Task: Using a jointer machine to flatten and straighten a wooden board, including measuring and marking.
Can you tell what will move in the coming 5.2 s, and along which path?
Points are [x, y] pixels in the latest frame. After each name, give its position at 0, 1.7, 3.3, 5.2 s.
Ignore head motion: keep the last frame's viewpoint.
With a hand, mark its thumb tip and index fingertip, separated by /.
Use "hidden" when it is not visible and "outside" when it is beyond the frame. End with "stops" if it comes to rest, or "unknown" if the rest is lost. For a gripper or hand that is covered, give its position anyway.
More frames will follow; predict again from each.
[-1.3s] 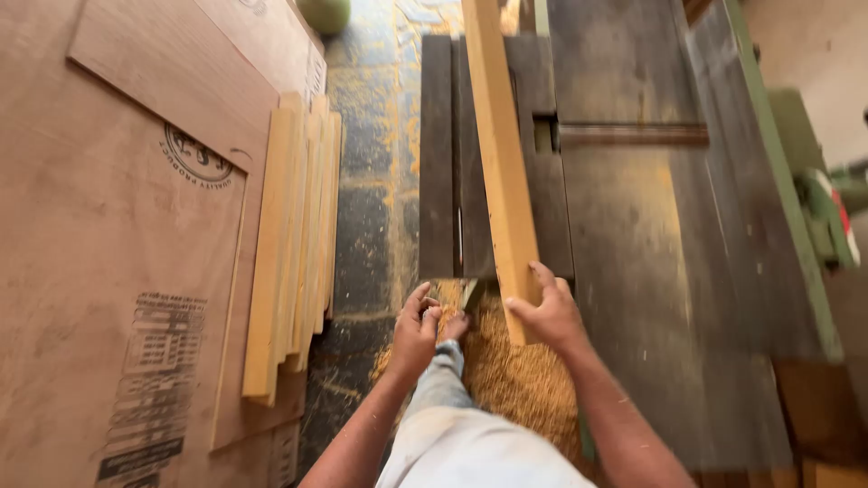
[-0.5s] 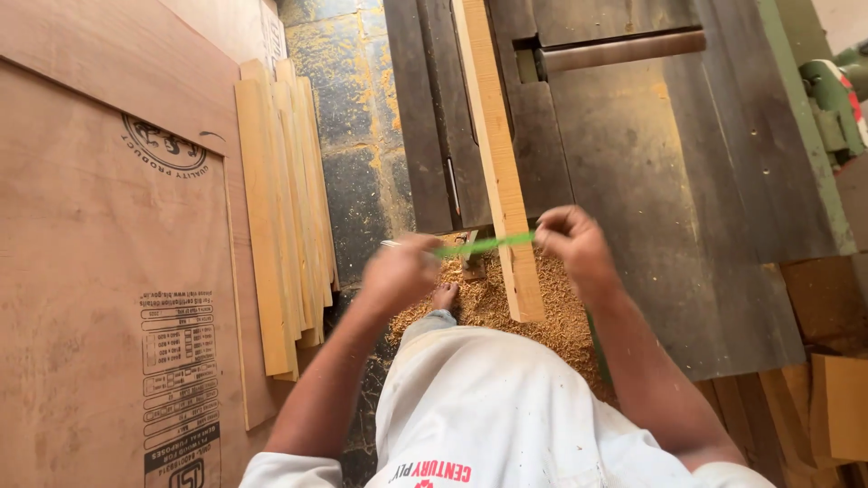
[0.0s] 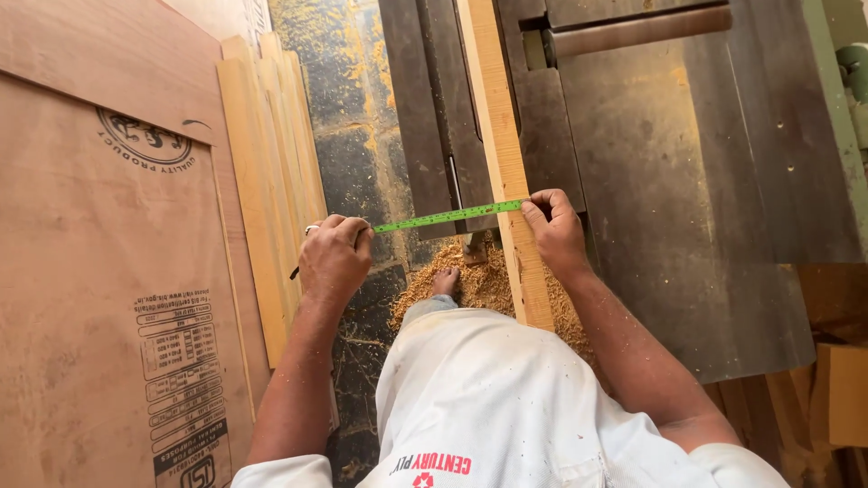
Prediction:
long light wooden board: [502, 142] [521, 188] [525, 114] [529, 195]
white and blue tape measure with green blade: [346, 235] [315, 6] [361, 186] [380, 34]
left hand: [369, 233]/[366, 233] [336, 12]/[333, 15] [381, 190]/[377, 189] [437, 43]/[424, 47]
right hand: [526, 205]/[530, 204] [567, 398]/[574, 376] [548, 296]/[510, 290] [590, 453]/[571, 440]

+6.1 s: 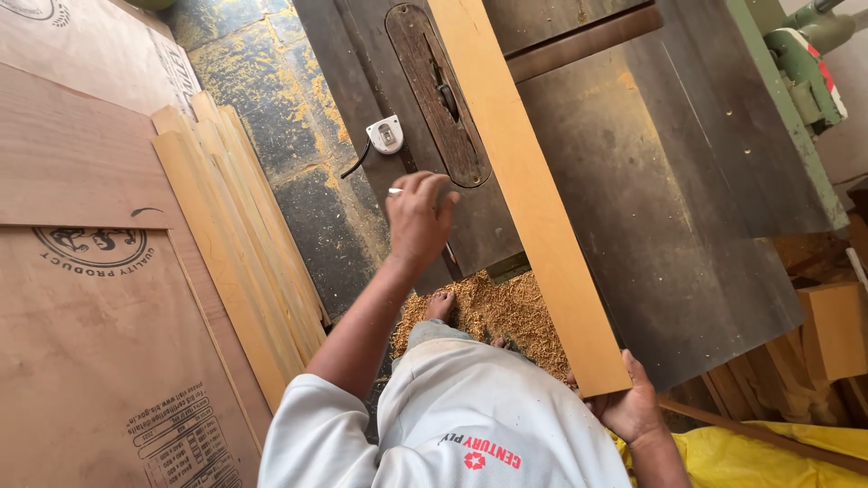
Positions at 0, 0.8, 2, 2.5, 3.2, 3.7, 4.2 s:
long light wooden board: [522, 169] [508, 190] [598, 302] [809, 444] [730, 243] [716, 206] [708, 168]
left hand: [453, 196]/[444, 178] [464, 223]/[459, 214] [566, 219]/[592, 232] [804, 428]/[784, 423] [798, 249]/[775, 209] [782, 213]/[757, 175] [757, 163]/[732, 126]
right hand: [631, 352]/[587, 354] [568, 398]/[627, 353] outside unknown

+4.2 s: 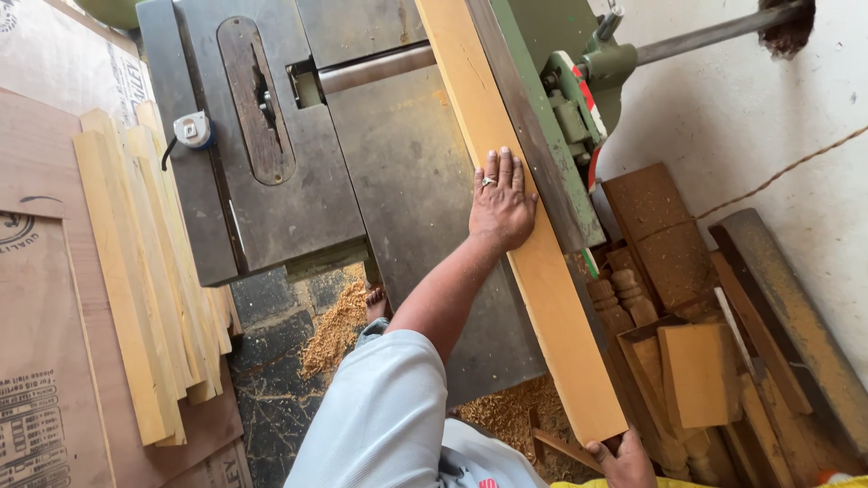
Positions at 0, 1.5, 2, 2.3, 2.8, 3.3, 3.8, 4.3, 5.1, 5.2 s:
long light wooden board: [515, 197] [481, 75] [456, 48] [448, 30] outside outside outside outside outside outside
left hand: [535, 192]/[513, 154] [493, 56]/[475, 24] [433, 113]/[422, 80] [213, 155]/[191, 145] [189, 173]/[201, 184] [187, 165]/[191, 175] [204, 206]/[198, 213] [204, 212]/[201, 218] [215, 204]/[216, 211] [211, 195]/[211, 197]
right hand: [589, 438]/[608, 406] [503, 207]/[508, 170] [490, 173]/[494, 139] [477, 154]/[483, 121] [458, 96]/[464, 66] [439, 47]/[446, 19] [422, 16]/outside outside [260, 40]/[262, 1] [244, 98]/[249, 60]

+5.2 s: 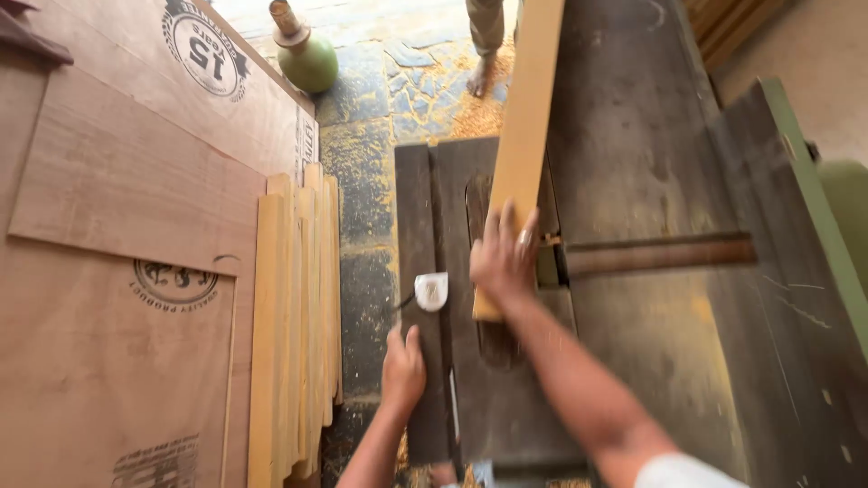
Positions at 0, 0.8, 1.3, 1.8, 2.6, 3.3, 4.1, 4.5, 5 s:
long light wooden board: [525, 129] [503, 336] [485, 366] [483, 392] [483, 392] [509, 344] [471, 371] [483, 360] outside
white and blue tape measure with green blade: [431, 290] [391, 322] [407, 476] [391, 478] [318, 441] [443, 370] [438, 353] stops
left hand: [410, 331]/[397, 321] [395, 330]/[390, 300] outside/[424, 461] outside/[415, 474] [339, 447]/[338, 443] [467, 389]/[453, 362] [488, 472]/[510, 478] [492, 458]/[519, 474] [494, 376]/[528, 381]
right hand: [481, 244]/[501, 208] outside/[520, 458] outside outside/[512, 471] [506, 434]/[514, 432] outside outside outside outside

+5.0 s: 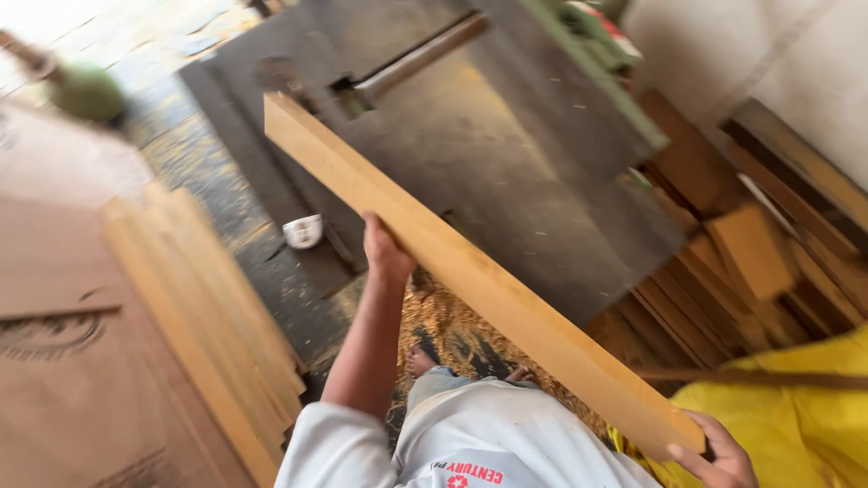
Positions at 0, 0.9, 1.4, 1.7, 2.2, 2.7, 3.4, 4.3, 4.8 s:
long light wooden board: [468, 271] [670, 208] [621, 139] [585, 111] [548, 47] outside outside outside outside
left hand: [367, 215]/[397, 204] [651, 160]/[631, 166] [598, 103]/[583, 112] [567, 75]/[553, 86] [516, 27]/[500, 37] [516, 23]/[505, 32] [513, 17]/[502, 26] outside outside
right hand: [673, 448]/[673, 415] [810, 404]/[809, 383] [772, 342]/[778, 314] [752, 316]/[746, 287] [700, 231]/[695, 200] [639, 123]/[625, 115] [550, 50]/[542, 34] outside outside

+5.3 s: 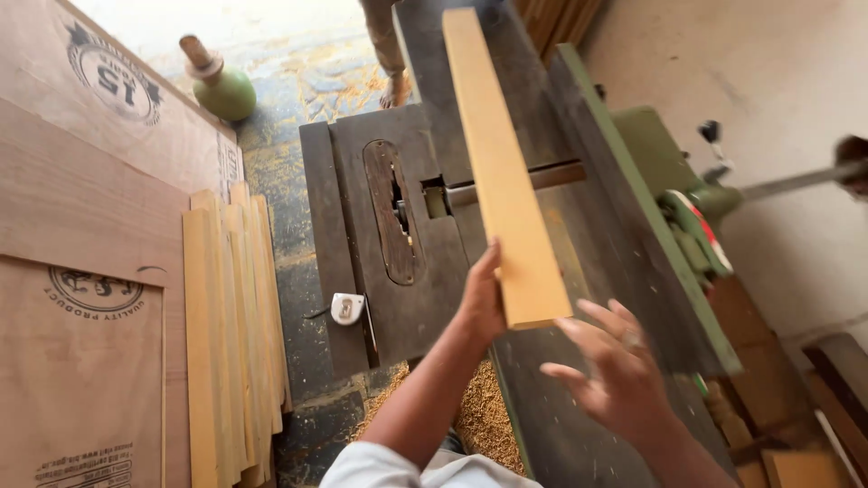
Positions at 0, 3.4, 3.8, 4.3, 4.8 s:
long light wooden board: [499, 156] [649, 336] [640, 288] [632, 244] [621, 205]
left hand: [491, 233]/[542, 243] [653, 286]/[635, 277] [637, 242]/[618, 234] [616, 194]/[601, 192] [624, 213]/[610, 218]
right hand: [550, 363]/[571, 327] outside outside outside/[750, 470] [721, 418]/[716, 392]

